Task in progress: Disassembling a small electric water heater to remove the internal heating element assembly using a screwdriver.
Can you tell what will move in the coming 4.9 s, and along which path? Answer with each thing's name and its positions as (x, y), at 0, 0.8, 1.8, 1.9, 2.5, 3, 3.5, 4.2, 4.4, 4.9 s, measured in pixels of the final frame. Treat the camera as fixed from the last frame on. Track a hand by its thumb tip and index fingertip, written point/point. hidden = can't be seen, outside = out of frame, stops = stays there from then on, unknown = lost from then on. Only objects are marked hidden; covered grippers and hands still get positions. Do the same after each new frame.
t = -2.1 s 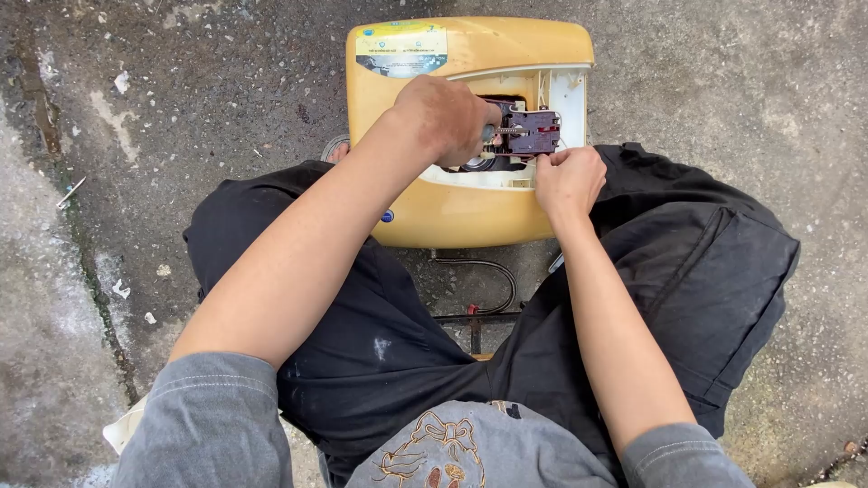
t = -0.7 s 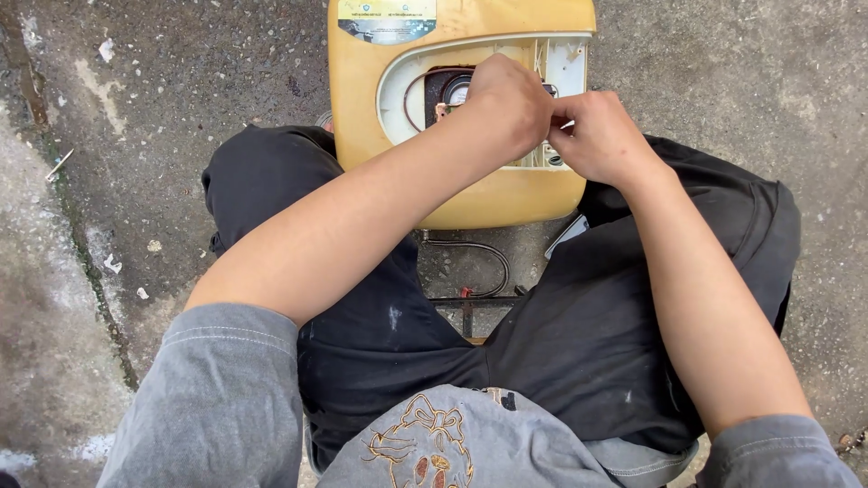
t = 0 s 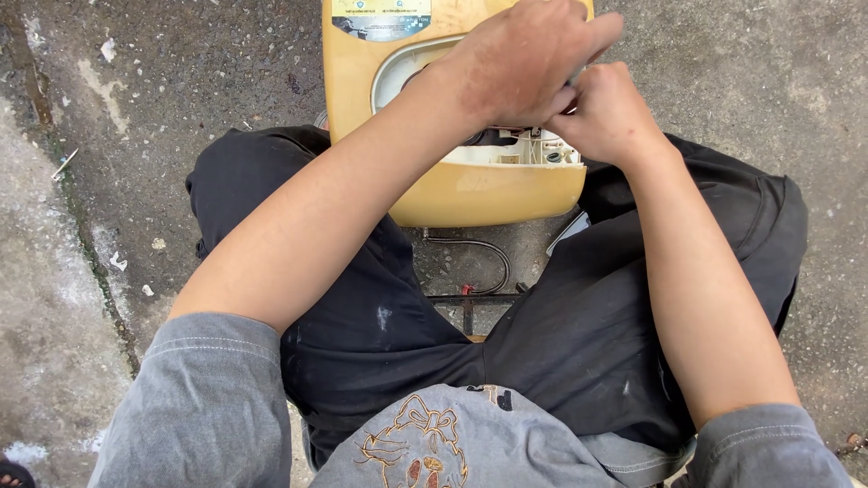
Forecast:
grey-handled screwdriver: (575, 79) (610, 71) (628, 94) (625, 94) (606, 99) (612, 99) (596, 114) (595, 118) (602, 124) (587, 84)
left hand: (556, 75)/(582, 44) (604, 96)/(623, 47) (625, 100)/(637, 61) (629, 99)/(613, 70) (616, 115)/(612, 67) (596, 114)/(608, 72) (596, 130)/(604, 78) (608, 118)/(599, 75) (606, 133)/(612, 90) (593, 117)/(590, 78)
right hand: (557, 116)/(566, 116) (574, 123)/(572, 113) (565, 127)/(577, 98) (563, 128)/(578, 96) (561, 139)/(578, 103) (579, 141)/(584, 121) (569, 148)/(571, 121) (568, 136)/(567, 117) (574, 136)/(567, 120) (581, 133)/(559, 122)

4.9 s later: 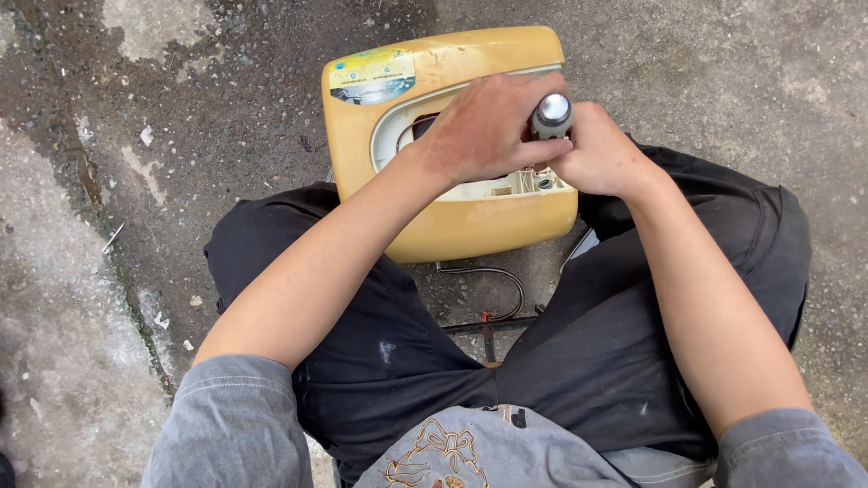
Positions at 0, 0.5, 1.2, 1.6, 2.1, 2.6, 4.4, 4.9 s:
grey-handled screwdriver: (549, 119) (537, 147) (491, 76) (372, 43) hidden hidden hidden hidden
left hand: (561, 147)/(550, 114) (553, 166)/(565, 129) (513, 79)/(524, 74) (345, 47)/(369, 16) (134, 151)/(149, 118) (260, 108)/(286, 88) unknown
right hand: (558, 159)/(537, 152) (562, 175)/(559, 173) (536, 162)/(541, 166) (600, 159)/(596, 163) (617, 242)/(616, 242) (611, 249)/(610, 246) (602, 275)/(590, 257) (596, 272)/(579, 261)

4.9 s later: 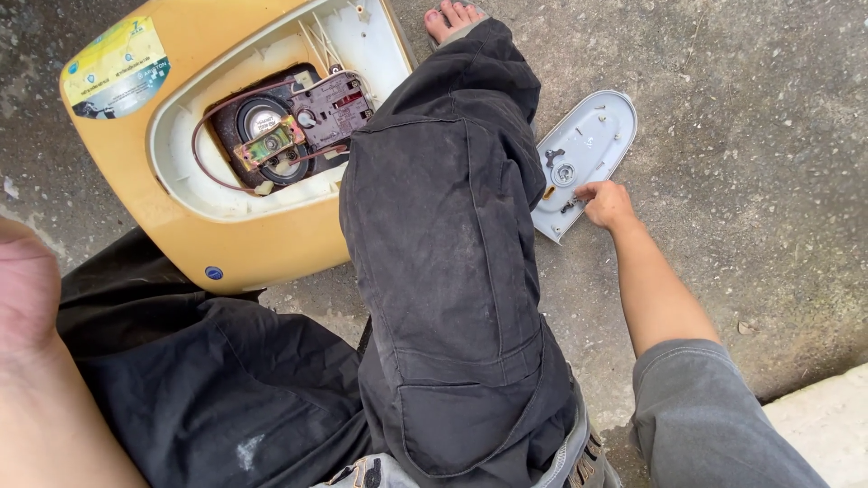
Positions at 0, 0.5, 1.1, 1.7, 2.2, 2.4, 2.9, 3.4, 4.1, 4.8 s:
grey-handled screwdriver: hidden (18, 40) (142, 92) (214, 80) (237, 51) (227, 42) (244, 57) (253, 26) (270, 43) (245, 70)
right hand: (598, 206)/(576, 197) (617, 201)/(598, 179) (727, 40)/(703, 21) (404, 65)/(380, 55) (341, 73)/(337, 70) (345, 66)/(349, 64) (372, 101)/(373, 97) (107, 51)/outside (207, 62)/(234, 23) (167, 91)/(176, 42)

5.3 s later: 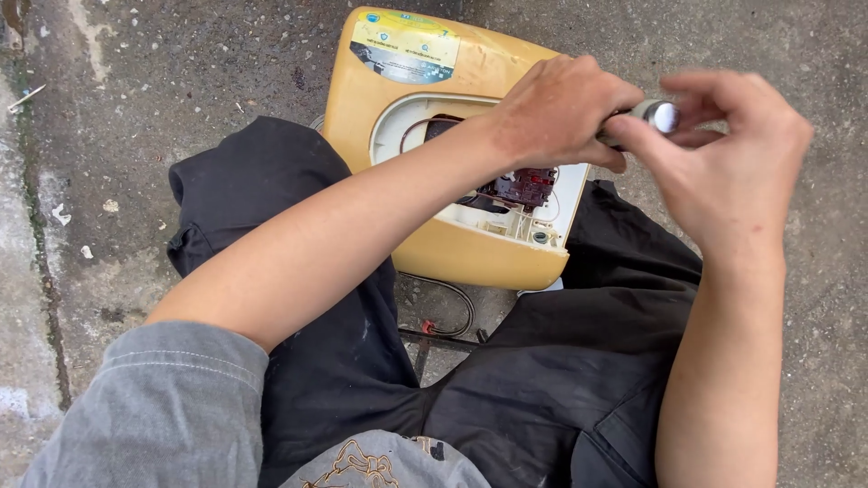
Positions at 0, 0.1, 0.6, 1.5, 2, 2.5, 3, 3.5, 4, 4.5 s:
grey-handled screwdriver: (640, 121) (641, 117) (640, 125) (635, 108) (631, 112) (628, 115) (631, 134) (649, 123) (637, 109) (646, 137)
left hand: (619, 164)/(615, 130) (623, 160)/(613, 125) (612, 159)/(619, 114) (618, 148)/(613, 102) (605, 156)/(615, 103) (598, 156)/(593, 117) (616, 160)/(625, 102) (621, 157)/(631, 104) (633, 153)/(619, 108) (632, 175)/(637, 136)
right hand: (624, 126)/(664, 86) (627, 124)/(653, 90) (636, 137)/(651, 90) (607, 129)/(644, 78) (612, 114)/(646, 90) (597, 119)/(635, 87) (628, 110)/(665, 78) (638, 104)/(679, 87) (623, 129)/(659, 92) (685, 160)/(658, 102)

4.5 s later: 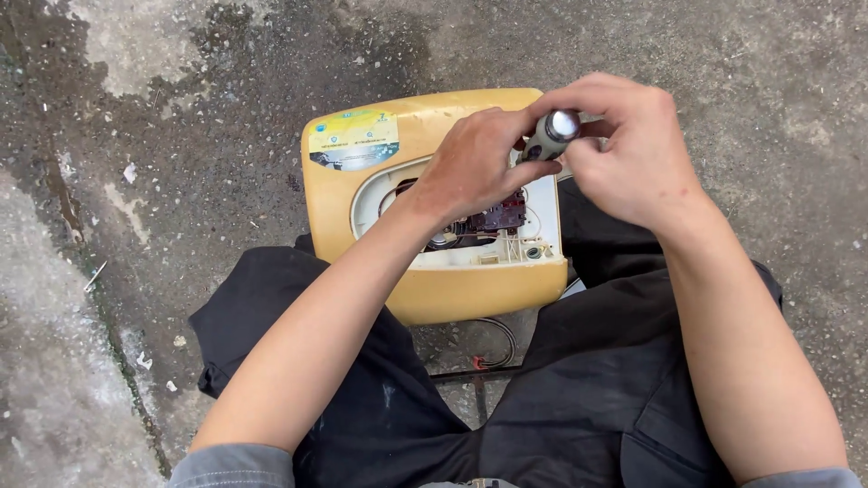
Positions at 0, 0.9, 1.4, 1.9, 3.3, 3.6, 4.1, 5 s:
grey-handled screwdriver: (549, 137) (518, 109) (528, 135) (515, 92) (501, 83) (500, 79) (493, 79) (508, 113)
left hand: (555, 171)/(545, 137) (534, 136)/(519, 104) (527, 173)/(533, 141) (515, 131)/(523, 94) (500, 124)/(504, 79) (498, 121)/(497, 78) (488, 120)/(492, 69) (499, 154)/(508, 114)
right hand: (588, 145)/(540, 107) (516, 171)/(530, 170) (533, 166)/(530, 152) (530, 165)/(540, 165) (536, 174)/(539, 165) (539, 171)/(544, 163) (512, 230)/(558, 203) (524, 228)/(535, 195)

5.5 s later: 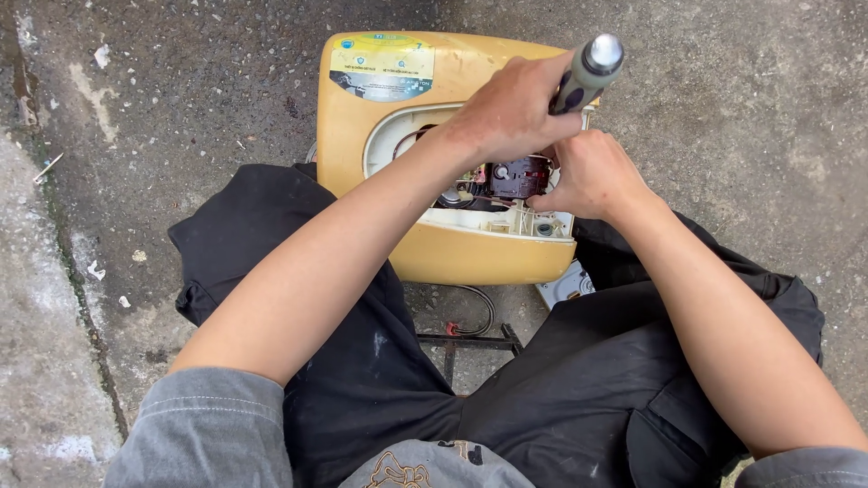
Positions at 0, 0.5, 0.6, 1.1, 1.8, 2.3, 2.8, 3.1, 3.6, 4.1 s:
grey-handled screwdriver: (583, 79) (586, 84) (588, 96) (603, 96) (604, 112) (596, 98) (593, 105) (591, 106) (588, 91) (571, 51)
left hand: (566, 123)/(573, 101) (564, 127)/(574, 99) (565, 133)/(593, 89) (583, 137)/(567, 111) (583, 144)/(579, 105) (586, 137)/(588, 84) (588, 140)/(569, 97) (568, 139)/(564, 117) (566, 132)/(568, 108) (562, 96)/(551, 87)
right hand: (544, 203)/(556, 171) (547, 197)/(554, 164) (562, 163)/(559, 127) (587, 96)/(612, 59) (583, 122)/(608, 38) (561, 106)/(594, 62) (553, 101)/(588, 55) (585, 126)/(576, 37) (593, 113)/(574, 44) (611, 111)/(596, 92)

